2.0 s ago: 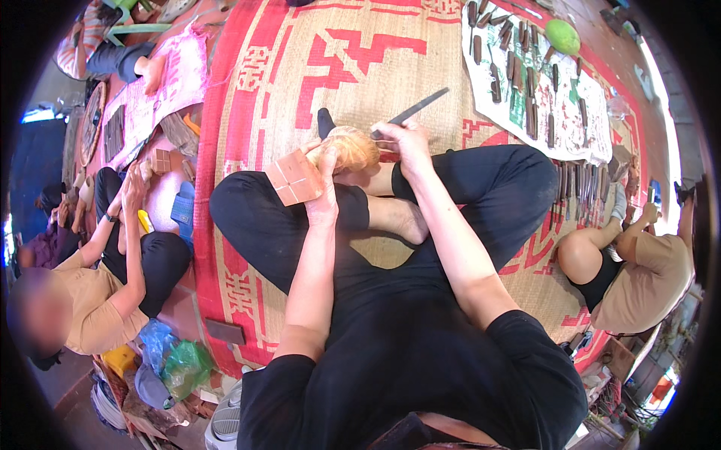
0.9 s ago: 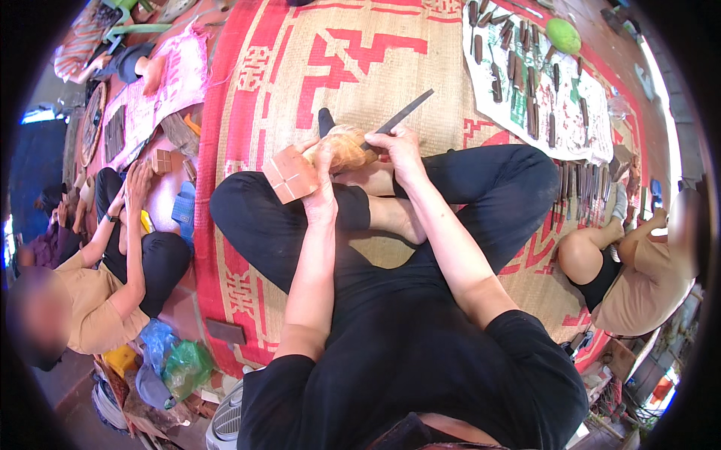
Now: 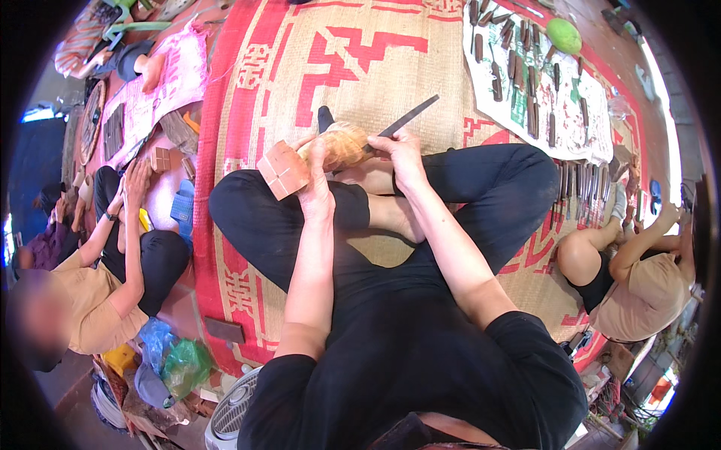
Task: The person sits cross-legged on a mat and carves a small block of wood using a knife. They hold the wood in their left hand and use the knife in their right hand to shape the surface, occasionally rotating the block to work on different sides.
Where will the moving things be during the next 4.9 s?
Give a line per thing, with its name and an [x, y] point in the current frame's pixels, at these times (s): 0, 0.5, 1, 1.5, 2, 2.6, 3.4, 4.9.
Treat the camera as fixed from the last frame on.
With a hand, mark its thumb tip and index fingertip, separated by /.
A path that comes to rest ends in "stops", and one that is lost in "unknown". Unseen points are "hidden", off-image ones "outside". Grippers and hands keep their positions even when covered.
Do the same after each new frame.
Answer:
long dark metal carving knife: [402, 121] [401, 113] [401, 116] [401, 119] [402, 123] [421, 116] [403, 104] [398, 93]
right hand: [373, 137]/[376, 136] [370, 126]/[373, 124] [372, 131]/[375, 130] [372, 134]/[375, 133] [371, 136]/[372, 134] [387, 125]/[390, 124] [372, 120]/[373, 120] [369, 112]/[372, 113]

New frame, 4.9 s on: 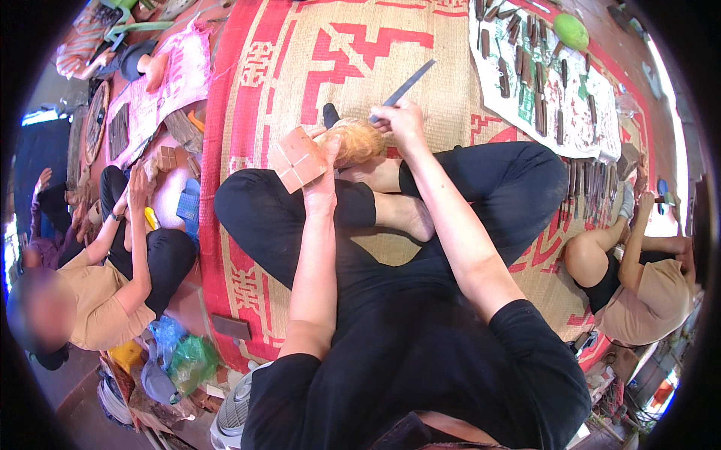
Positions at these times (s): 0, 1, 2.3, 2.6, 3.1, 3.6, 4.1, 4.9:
long dark metal carving knife: [402, 90] [376, 80] [420, 104] [410, 100] [409, 96] [403, 98] [394, 95] [412, 92]
right hand: [373, 110]/[377, 111] [367, 101]/[376, 103] [387, 115]/[390, 114] [377, 112]/[379, 111] [380, 108]/[382, 108] [374, 110]/[375, 109] [369, 110]/[372, 109] [381, 103]/[383, 104]

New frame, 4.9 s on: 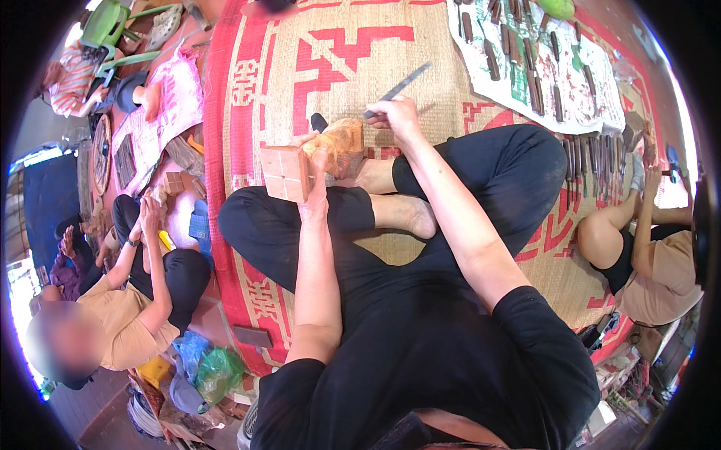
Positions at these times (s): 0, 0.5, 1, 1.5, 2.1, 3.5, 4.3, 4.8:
long dark metal carving knife: [398, 89] [412, 106] [392, 97] [390, 95] [381, 91] [374, 87] [375, 82] [377, 88]
left hand: [324, 149]/[311, 137] [321, 148]/[309, 138] [312, 152]/[297, 143] [332, 153]/[317, 145] stops
right hand: [368, 104]/[371, 105] [376, 114]/[376, 115] [359, 110]/[361, 111] [358, 116]/[359, 114] [355, 112]/[357, 111] [353, 110]/[357, 111] [356, 104]/[360, 104] [354, 112]/[357, 112]

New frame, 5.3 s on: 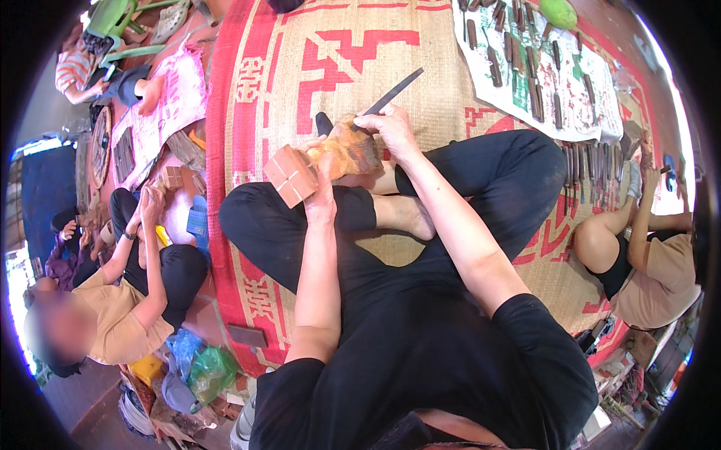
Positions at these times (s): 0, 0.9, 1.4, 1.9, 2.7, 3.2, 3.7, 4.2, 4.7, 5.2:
long dark metal carving knife: [389, 97] [387, 95] [397, 91] [403, 92] [408, 97] [400, 102] [405, 106] [418, 102] [405, 102] [416, 99]
right hand: [361, 116]/[363, 116] [361, 119]/[362, 118] [366, 115]/[367, 115] [371, 114]/[373, 113] [378, 115]/[379, 115] [371, 123]/[372, 125] [376, 124]/[376, 123] [385, 119]/[384, 119] [377, 122]/[377, 122] [382, 118]/[382, 116]

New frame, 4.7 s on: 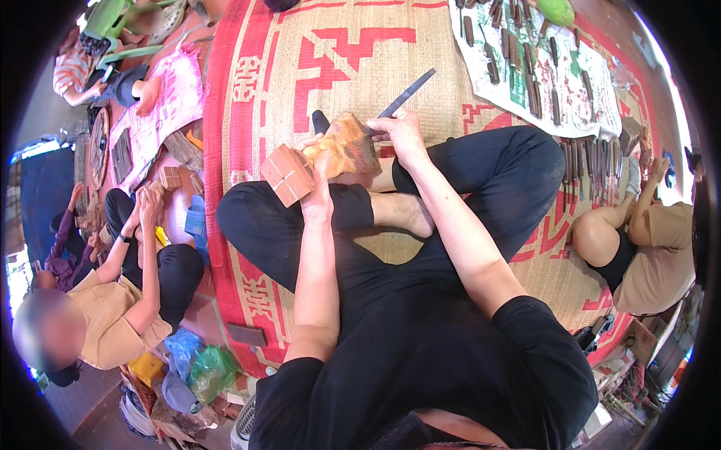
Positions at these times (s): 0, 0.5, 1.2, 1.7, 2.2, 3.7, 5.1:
long dark metal carving knife: [401, 99] [413, 97] [409, 96] [410, 94] [399, 98] [402, 90] [397, 84]
right hand: [373, 120]/[374, 119] [379, 116]/[378, 113] [378, 118]/[378, 117] [377, 116]/[378, 115] [373, 123]/[373, 123] [372, 109]/[373, 109] [366, 105]/[367, 105]

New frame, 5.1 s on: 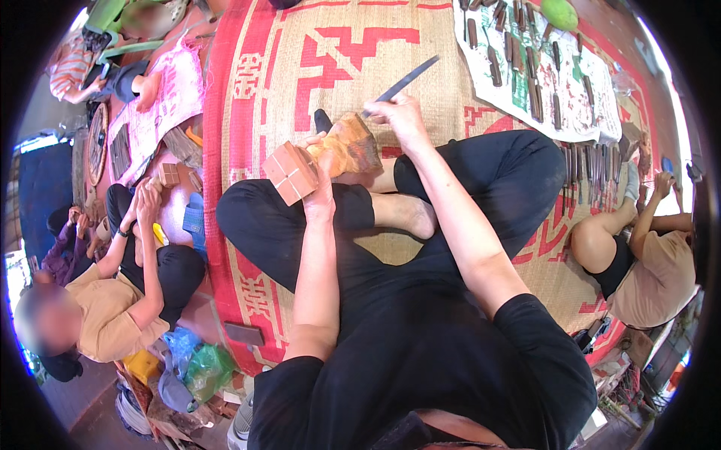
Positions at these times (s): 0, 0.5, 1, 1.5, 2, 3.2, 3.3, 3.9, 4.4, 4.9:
long dark metal carving knife: [401, 84] [395, 86] [387, 87] [383, 89] [384, 87] [392, 87] [384, 89] [402, 81] [406, 85] [418, 90]

